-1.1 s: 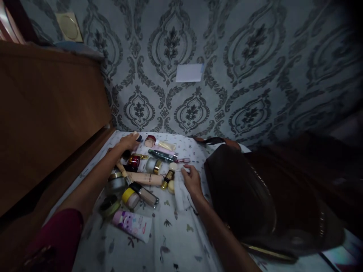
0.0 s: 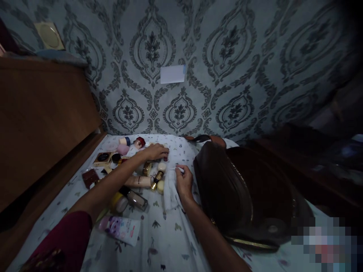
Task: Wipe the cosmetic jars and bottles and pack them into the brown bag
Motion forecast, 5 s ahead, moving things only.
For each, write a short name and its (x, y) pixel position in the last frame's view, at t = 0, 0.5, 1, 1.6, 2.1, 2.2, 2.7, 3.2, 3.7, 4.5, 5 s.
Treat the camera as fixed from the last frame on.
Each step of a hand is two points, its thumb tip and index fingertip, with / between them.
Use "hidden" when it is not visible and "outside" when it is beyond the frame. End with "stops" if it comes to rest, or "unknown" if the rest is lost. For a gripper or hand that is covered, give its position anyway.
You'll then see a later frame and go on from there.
frosted jar with gold lid: (145, 169) (145, 169) (145, 169) (145, 169) (145, 169) (145, 169) (151, 168) (140, 161) stops
right hand: (177, 168)/(176, 167) (177, 168)/(175, 167) (176, 168)/(174, 167) (175, 168)/(173, 167) (174, 168)/(173, 168) (174, 168)/(173, 168) (174, 169)/(173, 168) (174, 169)/(172, 167) (166, 174)/(159, 169) (169, 173)/(163, 168) (169, 174)/(163, 168)

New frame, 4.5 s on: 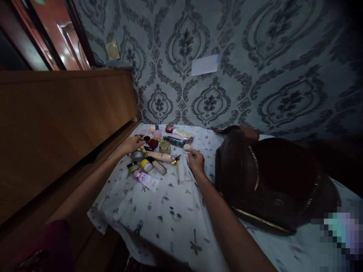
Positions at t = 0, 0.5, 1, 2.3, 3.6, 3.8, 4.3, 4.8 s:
red jar with gold lid: (170, 128) (170, 128) (170, 128) (170, 128) (171, 127) (172, 124) (184, 183) (186, 184)
white wipe: (184, 168) (184, 168) (183, 168) (168, 195) (170, 193) (173, 192) (171, 195) (171, 195)
long beige tube: (160, 156) (160, 156) (160, 156) (160, 156) (160, 156) (160, 156) (160, 156) (168, 146)
green jar with dark lid: (133, 167) hidden hidden (139, 163) (144, 164) stops
wide frosted jar with gold lid: (137, 156) (142, 158) (139, 159) hidden (148, 153) stops
left hand: (147, 143)/(144, 143) (146, 161)/(147, 153) (142, 162)/(146, 153) (141, 167)/(142, 154) (175, 127)/(174, 123) (174, 128)/(174, 122) (177, 171)/(180, 167) (170, 149)/(171, 142)
right hand: (189, 155)/(185, 151) (189, 155)/(184, 151) (190, 155)/(186, 150) (173, 190)/(170, 180) (177, 189)/(173, 188) (181, 186)/(182, 172) stops

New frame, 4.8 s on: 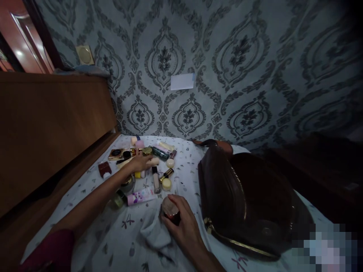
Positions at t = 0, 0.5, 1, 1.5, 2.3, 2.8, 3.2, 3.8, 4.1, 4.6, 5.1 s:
red jar with gold lid: (171, 210) (170, 210) (169, 211) (170, 211) (175, 203) (182, 200) (178, 205) (170, 212) (171, 215) (177, 218) (165, 225)
white wipe: (154, 230) (154, 230) (154, 230) (154, 230) (160, 227) (140, 200) (175, 210) (158, 201) (157, 203) (170, 210) (152, 215)
purple and white tube: (142, 196) (142, 196) (138, 182) (137, 183) stops
right hand: (168, 215)/(166, 197) (166, 216)/(166, 197) (165, 215)/(165, 197) (164, 215)/(166, 198) (166, 208)/(174, 193) (172, 202)/(177, 189) (160, 224)/(170, 188) (160, 223)/(170, 189) (162, 227)/(169, 197) (168, 221)/(172, 201) (162, 231)/(161, 210)

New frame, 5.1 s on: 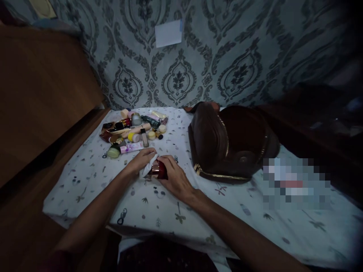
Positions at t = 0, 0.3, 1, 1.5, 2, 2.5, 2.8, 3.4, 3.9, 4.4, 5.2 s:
red jar with gold lid: (159, 169) (162, 162) (167, 162) (163, 164) (164, 167) (165, 164) (163, 164) (165, 163) (165, 162) (165, 160) (176, 152)
white wipe: (148, 167) (150, 163) (151, 162) (152, 161) (152, 165) (152, 169) (151, 165) (145, 172) (147, 170) (157, 150) (170, 145)
left hand: (160, 155)/(155, 157) (161, 150)/(157, 154) (167, 162)/(161, 159) (157, 157)/(164, 155) (165, 159)/(167, 162) (162, 153)/(163, 160) (157, 147)/(162, 158) (161, 163)/(164, 148) (161, 158)/(163, 152) (157, 147)/(161, 143) (172, 165)/(175, 148)
right hand: (157, 175)/(155, 160) (154, 172)/(160, 155) (158, 173)/(158, 159) (170, 161)/(163, 167) (160, 172)/(155, 160) (158, 172)/(161, 149) (161, 169)/(161, 148) (161, 170)/(161, 149) (166, 162)/(160, 154) (162, 162)/(164, 152) (174, 150)/(173, 148)

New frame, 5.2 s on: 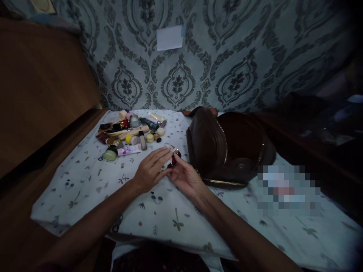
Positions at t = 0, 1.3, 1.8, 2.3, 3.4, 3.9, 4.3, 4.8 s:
red jar with gold lid: (175, 156) (170, 160) (172, 159) (168, 153) (171, 159) (166, 151) (161, 161) (170, 154)
white wipe: (169, 150) hidden hidden hidden hidden (156, 174) (145, 153) (160, 151)
left hand: (170, 170)/(175, 153) (165, 165)/(171, 150) (167, 165)/(171, 149) (162, 159)/(164, 149) (168, 169)/(171, 148) (163, 156)/(160, 144) (140, 141)/(142, 138) (158, 154)/(163, 147)
right hand: (173, 154)/(172, 152) (172, 154)/(174, 157) (174, 153)/(172, 153) (173, 154)/(174, 151) (175, 152)/(173, 159) (173, 154)/(173, 145) (168, 156)/(163, 157) (178, 148)/(171, 150)

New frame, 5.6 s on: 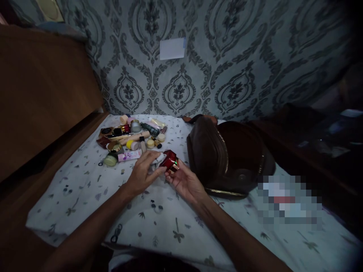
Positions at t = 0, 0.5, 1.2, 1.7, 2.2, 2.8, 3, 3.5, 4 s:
red jar with gold lid: (170, 162) (170, 159) (161, 166) (173, 155) (166, 164) (173, 156) (171, 158) (158, 175) (162, 179)
white wipe: (158, 160) (165, 163) (149, 163) (157, 163) (154, 157) (165, 167) (162, 166) (154, 163) (155, 162)
left hand: (162, 164)/(164, 156) (158, 168)/(173, 161) (156, 156)/(160, 150) (161, 159)/(158, 158) (154, 157)/(158, 153) (164, 168)/(166, 164) (162, 164)/(162, 163) (155, 157)/(154, 157) (163, 163)/(160, 160)
right hand: (177, 160)/(171, 159) (175, 159)/(171, 160) (169, 169)/(166, 158) (177, 159)/(180, 152) (173, 162)/(170, 155) (172, 162)/(176, 153) (169, 167)/(172, 153) (157, 186)/(159, 159) (155, 188)/(158, 173)

